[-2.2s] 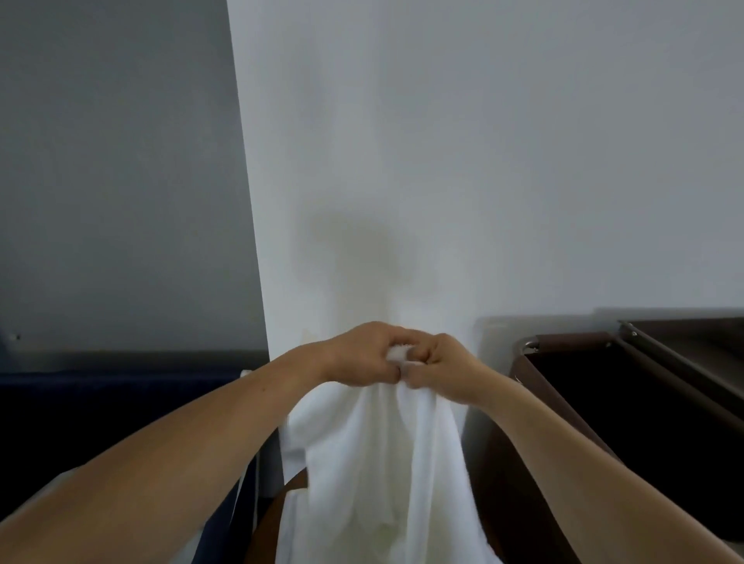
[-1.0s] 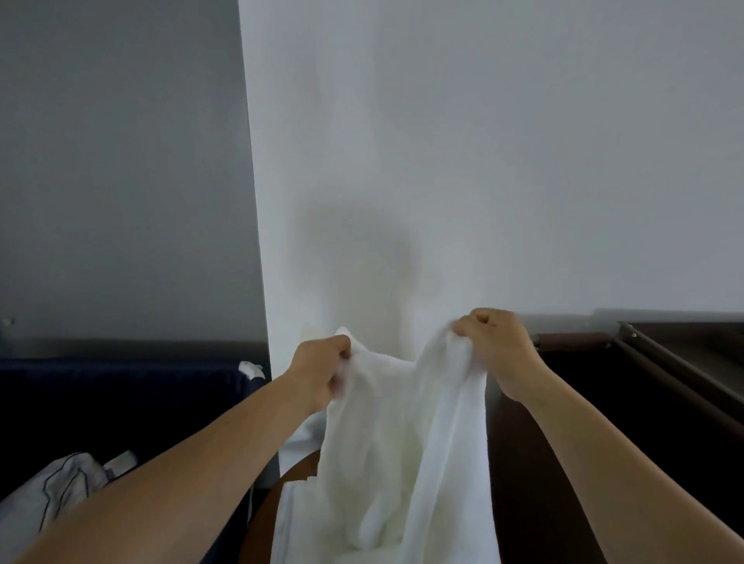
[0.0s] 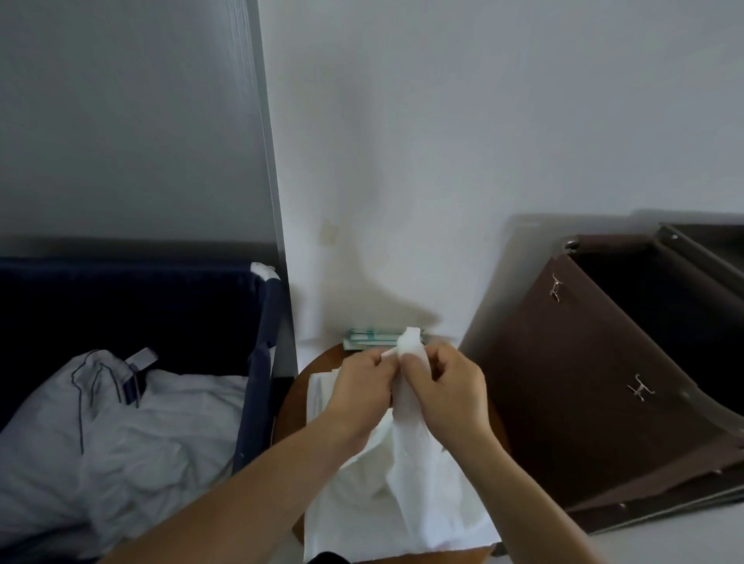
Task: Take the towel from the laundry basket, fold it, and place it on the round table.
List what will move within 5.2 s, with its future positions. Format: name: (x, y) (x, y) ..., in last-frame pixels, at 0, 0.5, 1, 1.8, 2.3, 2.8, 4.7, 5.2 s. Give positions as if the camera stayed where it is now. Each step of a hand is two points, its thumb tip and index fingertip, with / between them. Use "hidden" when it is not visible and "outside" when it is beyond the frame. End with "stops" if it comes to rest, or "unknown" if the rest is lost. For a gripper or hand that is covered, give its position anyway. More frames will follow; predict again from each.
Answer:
white towel: (413, 465) (436, 473) (464, 397) (467, 354) (446, 305) (427, 331) (422, 358) (453, 393)
left hand: (395, 362)/(416, 366) (403, 348)/(421, 368) (426, 266)/(437, 267) (415, 222)/(437, 226) (354, 96)/(375, 99) (274, 174)/(291, 183) (290, 246)/(293, 254) (465, 282)/(468, 307)
right hand: (409, 352)/(412, 366) (413, 365)/(418, 378) (448, 301)/(451, 256) (441, 263)/(462, 249) (492, 273)/(503, 267) (540, 282)/(542, 281) (578, 264)/(570, 275) (477, 278)/(472, 287)

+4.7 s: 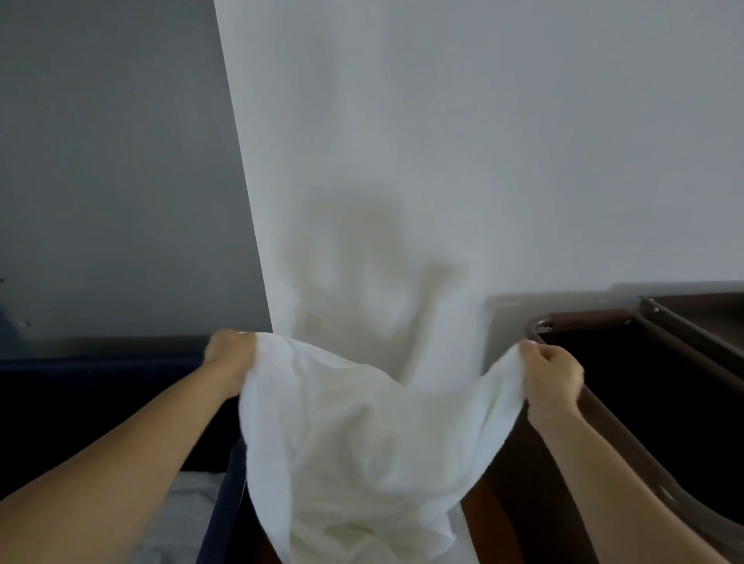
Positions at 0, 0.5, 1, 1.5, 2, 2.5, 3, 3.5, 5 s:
white towel: (372, 454) (397, 494) (392, 490) (386, 365) (378, 430) (368, 429) (356, 424) (376, 334) (411, 368)
left hand: (251, 344)/(257, 350) (408, 372)/(415, 397) (412, 365)/(399, 396) (327, 159)/(320, 175) (301, 276)/(303, 283) (302, 271)/(313, 288) (239, 283)/(248, 299) (219, 150)/(229, 162) (253, 227)/(256, 234)
right hand: (525, 348)/(518, 360) (417, 367)/(413, 377) (411, 359)/(401, 381) (423, 329)/(440, 287) (460, 424)/(458, 409) (440, 418)/(425, 392) (467, 324)/(476, 336) (508, 131)/(508, 120) (512, 193)/(511, 183)

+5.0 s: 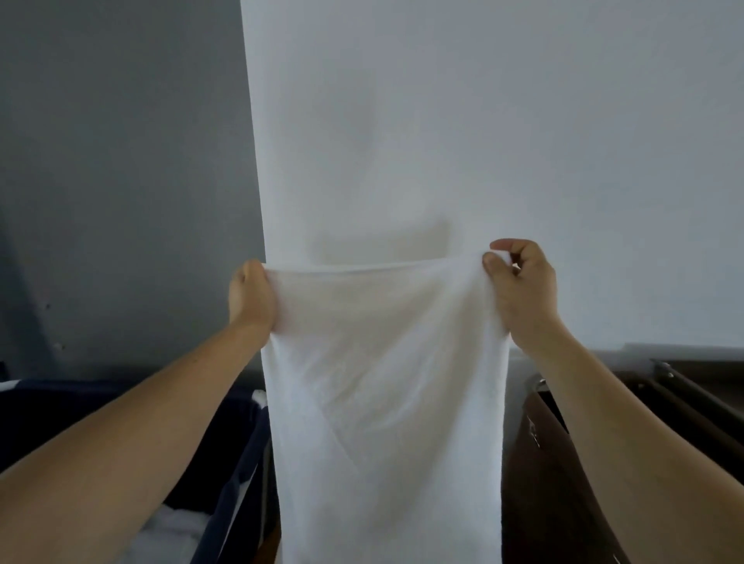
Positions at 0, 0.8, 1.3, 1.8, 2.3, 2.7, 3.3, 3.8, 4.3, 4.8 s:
white towel: (389, 419) (389, 389) (362, 347) (383, 437) (393, 483) (404, 391) outside outside outside outside
left hand: (257, 275)/(257, 282) (275, 219)/(282, 223) (253, 162)/(263, 163) (250, 267)/(256, 269) (263, 305)/(269, 311) (248, 189)/(253, 196) outside outside (303, 512)/(297, 515) (310, 544)/(303, 536)
right hand: (492, 255)/(493, 245) (510, 223)/(514, 217) (529, 179)/(524, 168) (533, 279)/(532, 275) (526, 328)/(522, 324) (572, 217)/(570, 211) outside outside (455, 523)/(458, 523) (444, 544)/(467, 558)

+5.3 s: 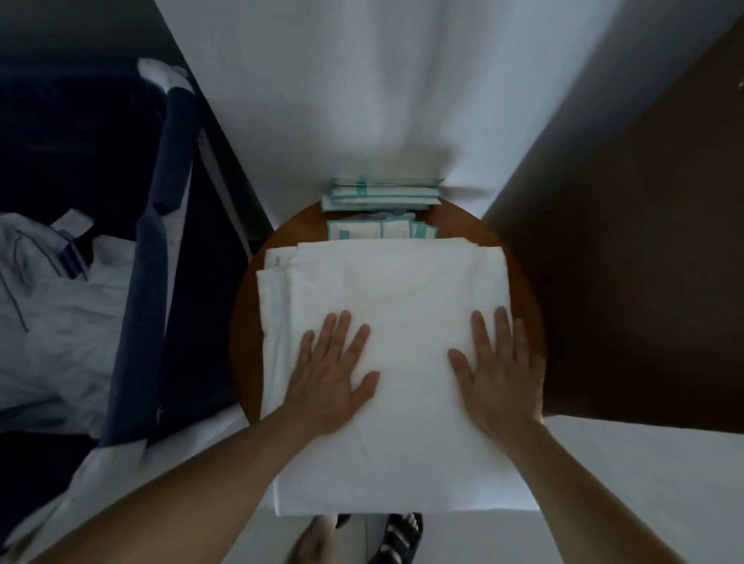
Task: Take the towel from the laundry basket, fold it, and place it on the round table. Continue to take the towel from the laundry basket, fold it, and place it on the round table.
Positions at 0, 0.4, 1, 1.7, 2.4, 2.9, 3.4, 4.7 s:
white towel: (401, 378) (411, 384) (410, 392) (425, 396) (411, 386) (394, 372) (392, 372) (373, 411)
left hand: (374, 371)/(364, 324) (352, 377)/(327, 337) (323, 407)/(295, 373) (278, 407)/(311, 415) (331, 366)/(330, 356) (294, 358)/(292, 350) (320, 406)/(313, 381) (281, 444)/(278, 391)
right hand: (457, 348)/(483, 312) (483, 362)/(519, 339) (478, 439)/(473, 388) (588, 411)/(515, 351) (484, 351)/(488, 326) (476, 348)/(477, 334) (470, 353)/(495, 358) (382, 369)/(409, 316)

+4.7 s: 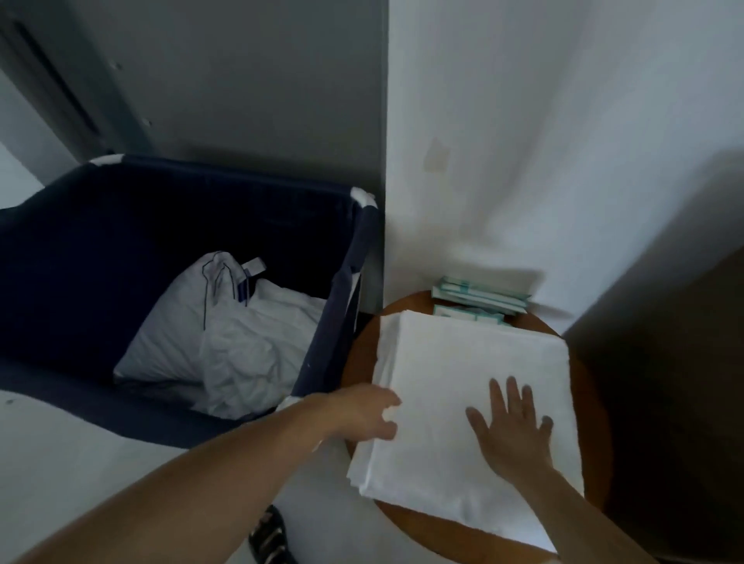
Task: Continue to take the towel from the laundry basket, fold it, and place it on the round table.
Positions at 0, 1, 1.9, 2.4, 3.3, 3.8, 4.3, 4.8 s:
white towel: (471, 419) hidden (411, 351) stops
white towel: (258, 349) (258, 349) (217, 285) (247, 115) (552, 338) (610, 321) (534, 296) (597, 279)
left hand: (400, 427)/(397, 399) (199, 335)/(197, 327) (231, 279)/(230, 231) outside (538, 216)/(543, 211) (616, 243)/(580, 227) (608, 49)/(565, 44) outside
right hand: (473, 405)/(497, 377) (232, 370)/(259, 336) (217, 211)/(210, 214) (230, 50)/outside outside/(721, 164) outside/(727, 70) (596, 196)/(619, 128) (724, 85)/(692, 103)

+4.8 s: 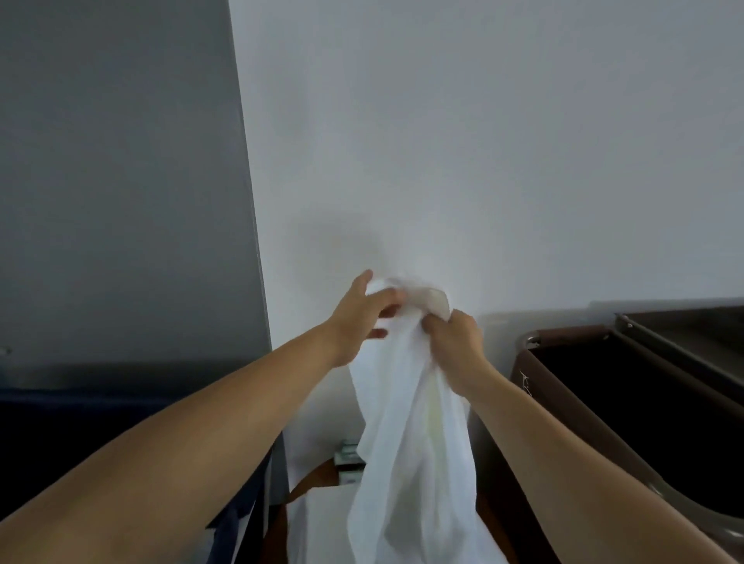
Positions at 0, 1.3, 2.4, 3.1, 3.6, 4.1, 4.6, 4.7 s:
white towel: (416, 430) (445, 445) (410, 486) (412, 478) (387, 475) (408, 479) (393, 485) (389, 476)
left hand: (409, 296)/(376, 274) (384, 366)/(382, 363) (407, 378)/(424, 391) (386, 382)/(397, 394) (359, 364)/(351, 372) (379, 396)/(378, 388) (404, 377)/(404, 397) (386, 363)/(392, 377)
right hand: (428, 322)/(422, 327) (462, 302)/(473, 314) (420, 389)/(416, 384) (435, 386)/(425, 384) (424, 412)/(413, 410) (433, 393)/(449, 405) (411, 419)/(423, 425) (418, 406)/(425, 413)

